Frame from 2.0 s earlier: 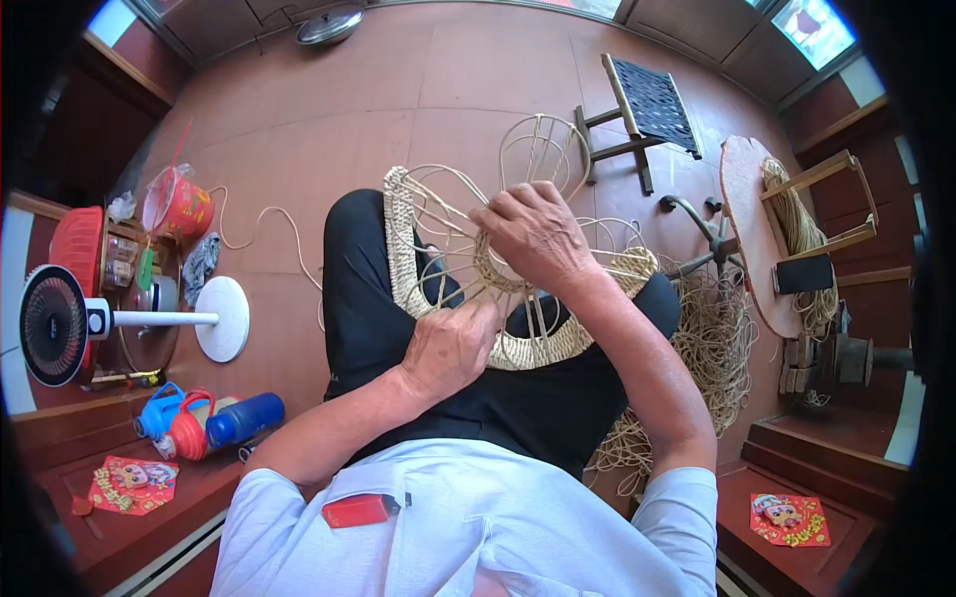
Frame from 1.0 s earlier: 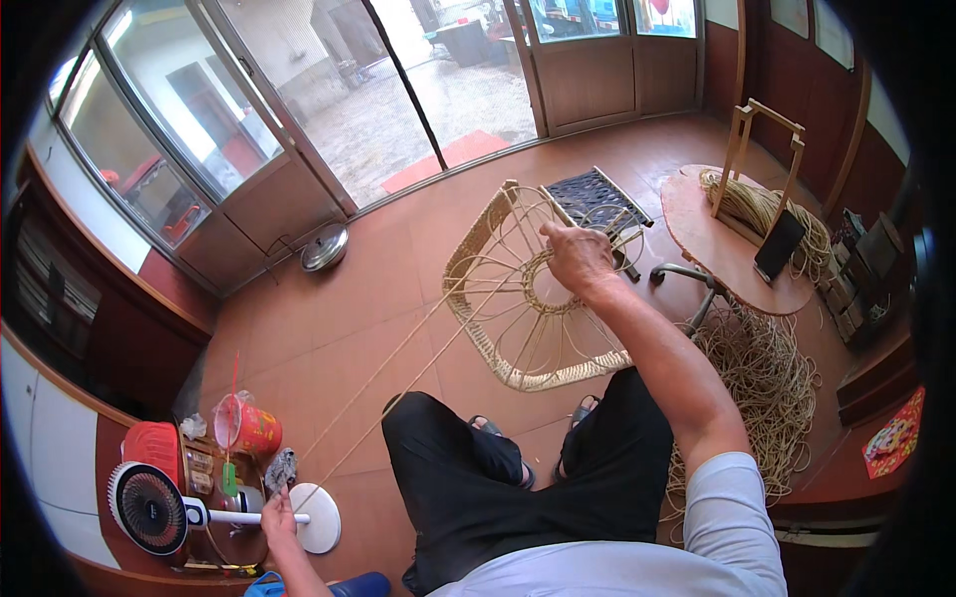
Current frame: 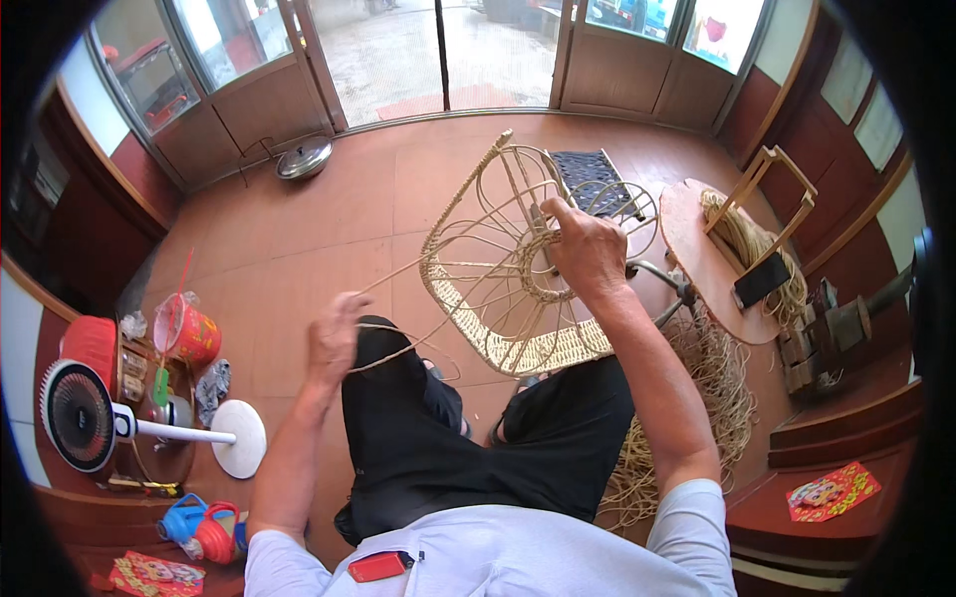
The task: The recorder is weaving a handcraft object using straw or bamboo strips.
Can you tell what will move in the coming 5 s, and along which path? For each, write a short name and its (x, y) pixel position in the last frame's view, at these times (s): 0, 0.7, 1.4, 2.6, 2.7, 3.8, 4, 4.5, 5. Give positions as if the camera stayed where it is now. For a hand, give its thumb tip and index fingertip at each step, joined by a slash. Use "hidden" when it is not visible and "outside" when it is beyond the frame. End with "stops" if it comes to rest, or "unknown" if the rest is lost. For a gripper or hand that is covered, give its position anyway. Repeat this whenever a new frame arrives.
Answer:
woven straw basket frame: (527, 261) (529, 249) (577, 229) (486, 239) (479, 243) (506, 332) (502, 330) stops
long straw cord: (381, 284) (301, 343) (329, 373) (387, 395) (387, 395) (451, 285) (444, 302) (443, 301) (456, 260)
left hand: (355, 299)/(364, 298) (200, 441)/(196, 437) (189, 422)/(190, 416) (409, 279)/(391, 237) (394, 269)/(380, 227) (425, 282)/(422, 276) (415, 303)/(412, 297) (413, 303)/(411, 300) (429, 236)/(426, 233)
right hand: (564, 231)/(550, 208) (566, 213)/(554, 195) (607, 206)/(614, 186) (521, 231)/(536, 206) (516, 239)/(530, 214) (521, 370)/(537, 344) (524, 370)/(541, 343) (523, 328)/(518, 302) (521, 337)/(507, 305)

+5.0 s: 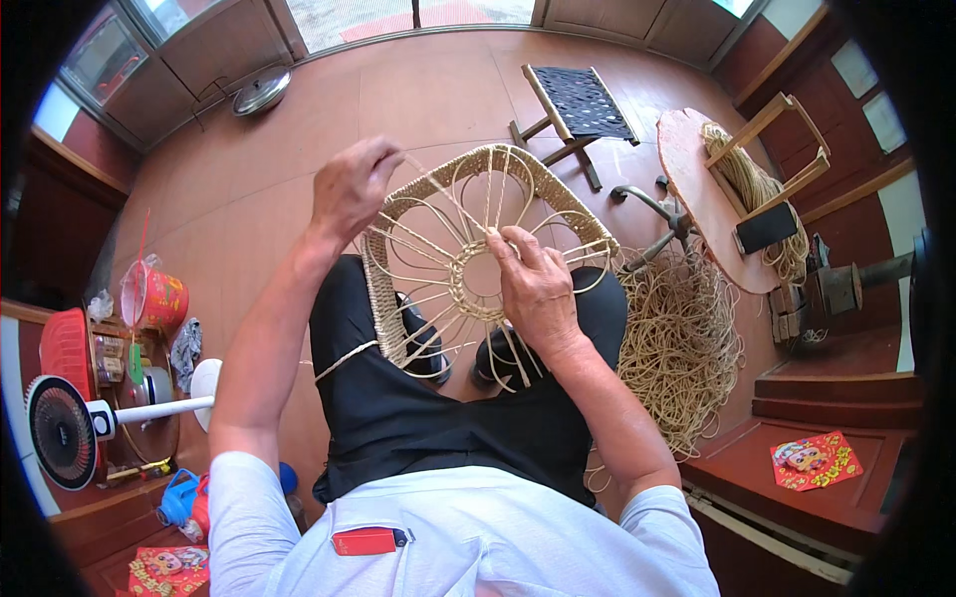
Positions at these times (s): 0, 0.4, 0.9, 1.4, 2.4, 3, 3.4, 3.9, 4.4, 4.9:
long straw cord: (433, 182) (495, 186) (479, 151) (444, 222) (442, 211) (425, 168) (433, 228) (403, 285) (405, 217) (386, 217)
left hand: (400, 155)/(397, 152) (516, 127)/(506, 117) (493, 195)/(482, 185) (417, 242)/(416, 221) (441, 206)/(424, 211) (443, 200)/(412, 173) (438, 247)/(423, 221) (359, 300)/(367, 282) (364, 210)/(365, 192) (399, 248)/(402, 233)
right hand: (509, 270)/(493, 234) (510, 275)/(500, 228) (503, 268)/(493, 229) (502, 260)/(483, 227) (498, 269)/(468, 232) (498, 268)/(471, 235) (498, 264)/(473, 237) (456, 255)/(475, 239) (451, 253)/(477, 235) (451, 252)/(475, 229)

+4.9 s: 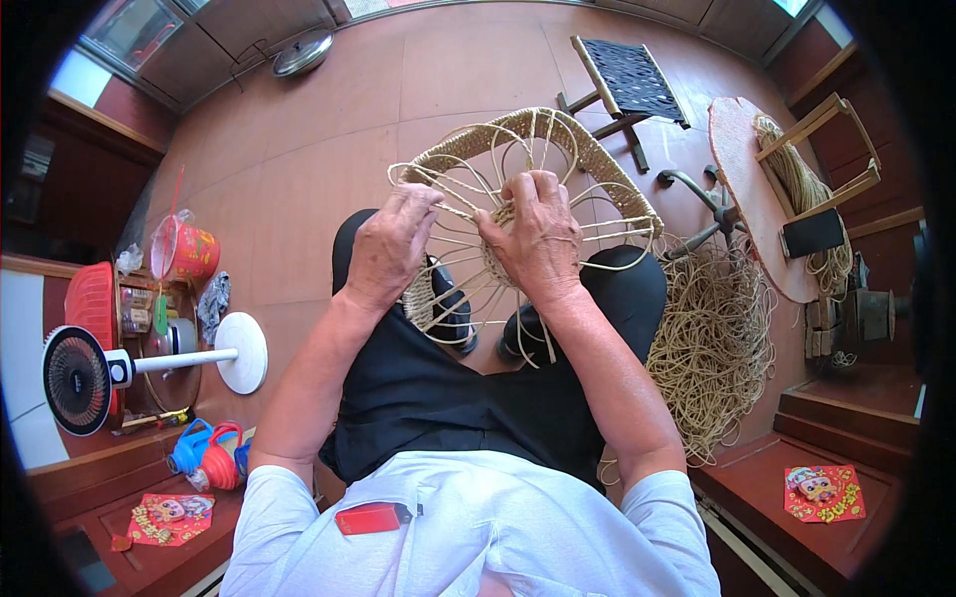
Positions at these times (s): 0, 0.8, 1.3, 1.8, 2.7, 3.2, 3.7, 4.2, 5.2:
long straw cord: (418, 176) (440, 186) (448, 195) (451, 195) (360, 322) (446, 232) (455, 248) (445, 299) (456, 326)
left hand: (429, 208)/(434, 192) (431, 214)/(439, 201) (432, 216)/(438, 198) (429, 214)/(437, 200) (474, 301)/(473, 294) (422, 265)/(419, 233) (429, 254)/(416, 271) (417, 348)/(425, 377) (450, 260)/(440, 255)
right hand: (485, 216)/(511, 194) (486, 215)/(511, 194) (486, 215)/(511, 194) (486, 215)/(510, 193) (519, 208)/(530, 173) (519, 211)/(514, 176) (509, 210)/(518, 197) (496, 210)/(518, 203) (505, 200)/(516, 200)

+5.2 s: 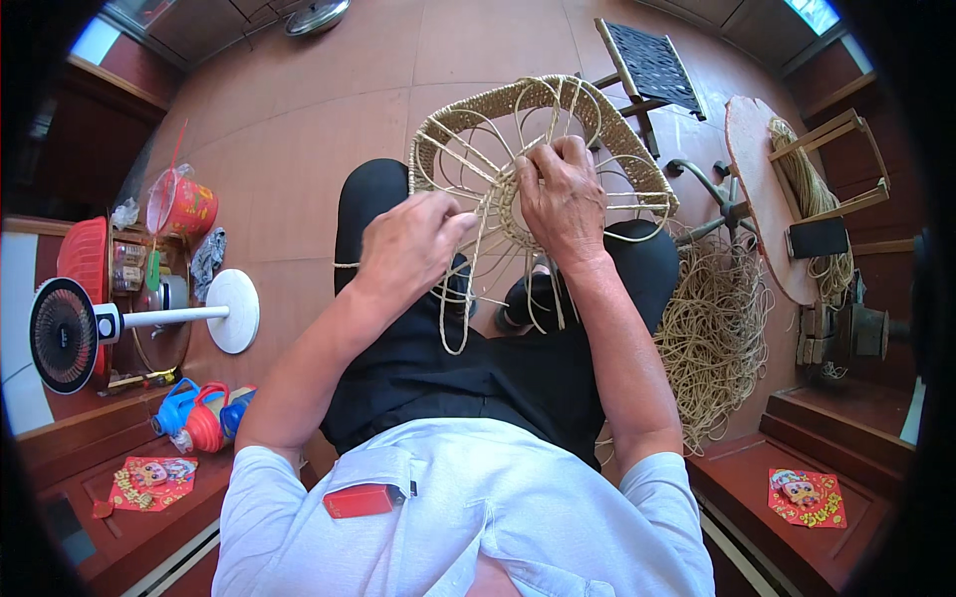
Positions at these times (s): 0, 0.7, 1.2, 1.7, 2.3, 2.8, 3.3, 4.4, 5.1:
long straw cord: (463, 284) (299, 216) (376, 230) (371, 165) (377, 212) (296, 188) (384, 231) (410, 149) (387, 215)
left hand: (462, 215)/(452, 210) (247, 239)/(239, 245) (382, 251)/(380, 228) (326, 180)/(322, 171) (410, 141)/(407, 134) (193, 261)/(189, 265) (384, 168)/(378, 138) (388, 161)/(388, 131) (358, 203)/(357, 185)
right hand: (522, 161)/(534, 162) (525, 158)/(535, 162) (542, 153)/(558, 160) (548, 153)/(563, 161) (533, 158)/(550, 165) stops

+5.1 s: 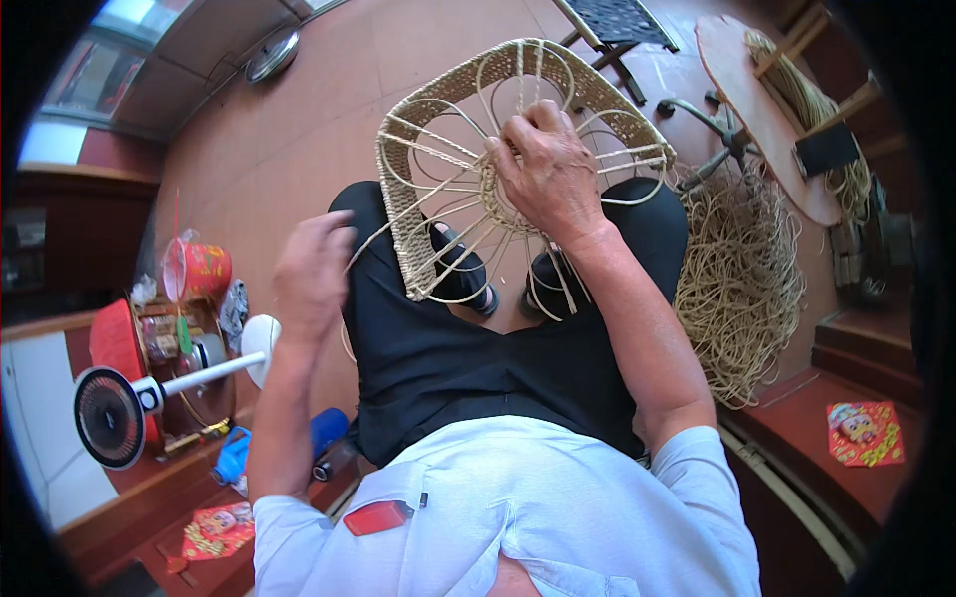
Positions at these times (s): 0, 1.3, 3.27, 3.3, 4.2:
long straw cord: (373, 239) (348, 312) (336, 261) stops
left hand: (341, 235)/(336, 218) (468, 274)/(474, 255) (466, 282)/(472, 266) (453, 278)/(459, 261) (465, 274)/(455, 274)
right hand: (494, 145)/(512, 144) (479, 198)/(487, 114) (487, 209)/(488, 121) stops

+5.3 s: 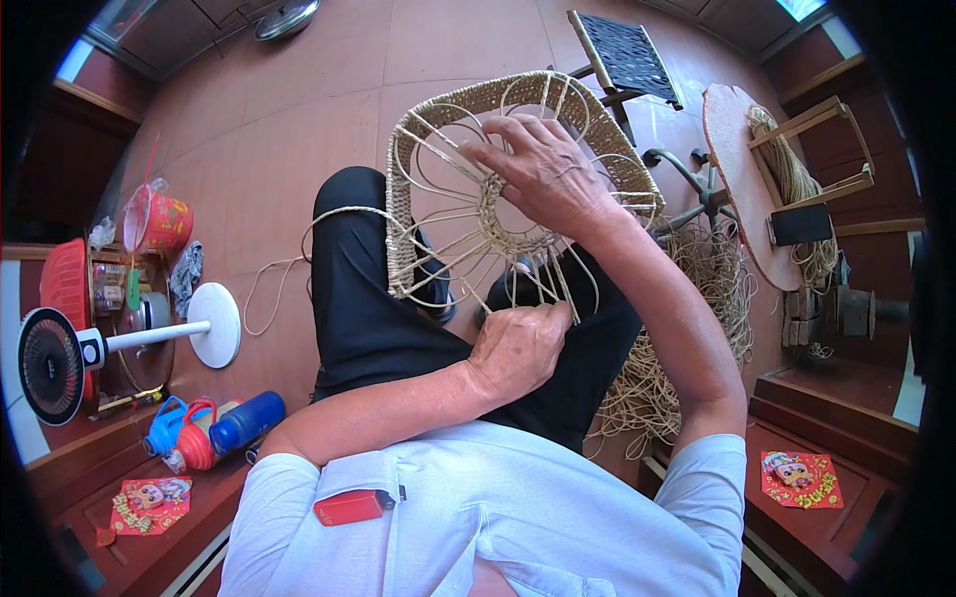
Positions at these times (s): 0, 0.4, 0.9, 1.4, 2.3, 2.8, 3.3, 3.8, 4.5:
woven straw basket frame: (515, 197) (516, 196) (558, 69) (499, 173) (493, 212) (498, 233) (490, 227) (490, 227) (471, 222)
long straw cord: (317, 221) (317, 221) (317, 221) (408, 112) (492, 109) (526, 134) (500, 145) (485, 88) (475, 83)
left hand: (557, 328)/(554, 328) (552, 325)/(550, 325) (434, 172)/(439, 157) (376, 98)/(375, 97) (474, 70)/(479, 61) (517, 96)/(516, 86) (471, 111)/(462, 98) (407, 52)/(448, 30) (387, 82)/(431, 41)
right hand: (512, 168)/(472, 142) (490, 185)/(445, 161) (588, 57)/(604, 7) (518, 180)/(568, 150) (476, 254)/(509, 231) (480, 303)/(502, 268) (520, 248)/(538, 203) (515, 249)/(530, 204) (600, 189)/(602, 161)

